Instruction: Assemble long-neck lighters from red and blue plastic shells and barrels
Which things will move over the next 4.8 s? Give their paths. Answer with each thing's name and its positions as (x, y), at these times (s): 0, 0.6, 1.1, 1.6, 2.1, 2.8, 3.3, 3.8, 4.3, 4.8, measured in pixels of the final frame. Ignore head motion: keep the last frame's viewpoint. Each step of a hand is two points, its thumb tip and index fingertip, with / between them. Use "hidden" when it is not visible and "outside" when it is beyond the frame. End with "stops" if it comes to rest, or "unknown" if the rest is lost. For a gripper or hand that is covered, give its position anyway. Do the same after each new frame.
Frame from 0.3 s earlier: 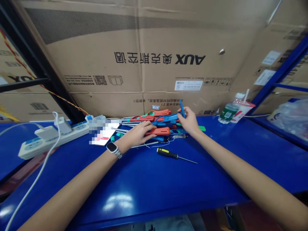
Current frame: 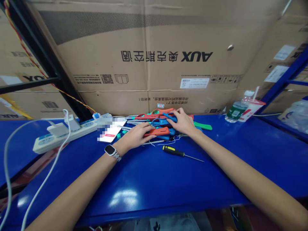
blue plastic shell half: (170, 117) (185, 130) stops
red plastic shell half: (158, 132) (161, 135) (165, 131) (158, 128) (155, 132) stops
red plastic shell half: hidden hidden (156, 148) (154, 153) (148, 165) (142, 168) stops
black and yellow screwdriver: (180, 153) (180, 153) (180, 153) (180, 153) (171, 150) (175, 152) (178, 153) (178, 153) (178, 153) hidden
clear lighter fuel tank with wires: hidden hidden hidden hidden hidden (140, 140) (141, 141) (146, 138) (160, 139) (166, 145)
silver metal lighter barrel: hidden hidden hidden hidden hidden hidden hidden (145, 125) (141, 123) (132, 137)
left hand: (156, 136)/(156, 131) (157, 139)/(158, 134) (153, 141)/(151, 141) (155, 152)/(153, 146) (153, 162)/(152, 154) (131, 138)/(136, 136) (135, 137)/(138, 132) (138, 129)/(139, 129) (135, 129)/(136, 128) (139, 139)/(124, 146)
right hand: (168, 119)/(169, 115) (164, 139)/(161, 131) (168, 133)/(165, 127) (167, 126)/(163, 125) (167, 142)/(166, 142) (145, 140)/(152, 144) (150, 130)/(153, 135) (153, 131)/(158, 128) (153, 134)/(154, 138) (158, 149)/(155, 142)

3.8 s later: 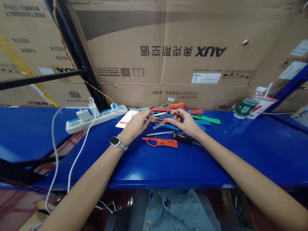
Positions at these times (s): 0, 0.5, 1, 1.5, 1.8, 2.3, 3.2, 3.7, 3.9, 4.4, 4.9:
clear lighter fuel tank with wires: (159, 125) (172, 127) (178, 132) (176, 134) (170, 136) (171, 139) (172, 140) (173, 132) (173, 130) (176, 133) (177, 131)
silver metal lighter barrel: (158, 115) (155, 112) (146, 124) (145, 127) (145, 128) hidden hidden (150, 133) stops
left hand: (152, 117)/(153, 117) (151, 116)/(152, 116) (154, 124)/(141, 130) (153, 128)/(135, 134) (149, 133)/(140, 135) (151, 136)/(147, 133) (157, 133)/(156, 133) (155, 135)/(154, 132) (156, 134)/(155, 133) (155, 127)/(156, 125) (157, 123)/(151, 109)
right hand: (167, 119)/(170, 117) (165, 122)/(166, 126) (170, 134)/(168, 129) (168, 135)/(165, 134) (164, 136)/(159, 135) (164, 139)/(162, 139) (167, 141)/(166, 141) (170, 132)/(164, 129) (169, 130)/(163, 126) (171, 133)/(167, 130) (172, 132)/(169, 129)

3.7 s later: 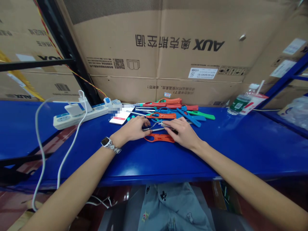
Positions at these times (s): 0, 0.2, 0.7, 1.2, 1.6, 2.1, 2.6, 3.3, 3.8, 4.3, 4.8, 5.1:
silver metal lighter barrel: (146, 129) (146, 128) (147, 128) (147, 129) (148, 130) (126, 136) (123, 139) (126, 134) (123, 135) (122, 135) (122, 137) (121, 138)
left hand: (150, 131)/(149, 128) (152, 129)/(150, 129) (151, 122)/(152, 120) (152, 118)/(147, 104) (155, 128)/(158, 129) (155, 135)/(157, 137) (155, 137)/(156, 141) (160, 138)/(157, 135) (159, 136)/(160, 134) (157, 133)/(159, 133) (156, 132)/(157, 133) (156, 132)/(155, 134)
right hand: (166, 128)/(160, 125) (165, 125)/(159, 122) (167, 128)/(163, 125) (168, 128)/(165, 125) (168, 128)/(165, 124) (167, 131)/(164, 128) (166, 132)/(162, 130) (164, 136)/(163, 132) stops

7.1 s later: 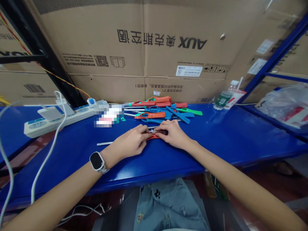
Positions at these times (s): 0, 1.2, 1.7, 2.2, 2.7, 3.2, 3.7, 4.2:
left hand: (147, 139)/(153, 138) (151, 136)/(150, 138) (151, 136)/(150, 138) (139, 137)/(146, 131) (134, 139)/(143, 132) (135, 137)/(143, 134) (151, 139)/(152, 133) (154, 138)/(152, 136)

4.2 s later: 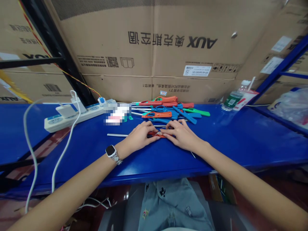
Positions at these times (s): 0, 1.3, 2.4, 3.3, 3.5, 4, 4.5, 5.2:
red plastic shell half: (159, 135) (152, 134) (153, 134) (157, 134) stops
left hand: (160, 137)/(159, 134) (141, 135)/(148, 134) (147, 134)/(149, 135) (148, 132)/(149, 135) (152, 137)/(152, 137) (155, 139)/(154, 136) (156, 138)/(154, 137) (151, 138)/(152, 133)
right hand: (163, 134)/(160, 133) (153, 133)/(152, 134) (153, 134)/(155, 136) (158, 132)/(155, 134) (160, 132)/(155, 134) (159, 131)/(156, 134) (160, 130)/(157, 134) (161, 138)/(156, 134)

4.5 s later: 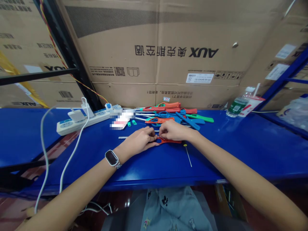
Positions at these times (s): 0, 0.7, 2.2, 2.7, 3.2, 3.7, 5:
left hand: (159, 144)/(157, 142) (154, 143)/(156, 138) (155, 144)/(156, 138) (153, 142)/(156, 137) (147, 138)/(152, 138) (145, 136)/(150, 138) (149, 137)/(147, 140)
right hand: (163, 136)/(160, 140) (164, 144)/(159, 140) (165, 137)/(162, 138) (166, 140)/(162, 141) stops

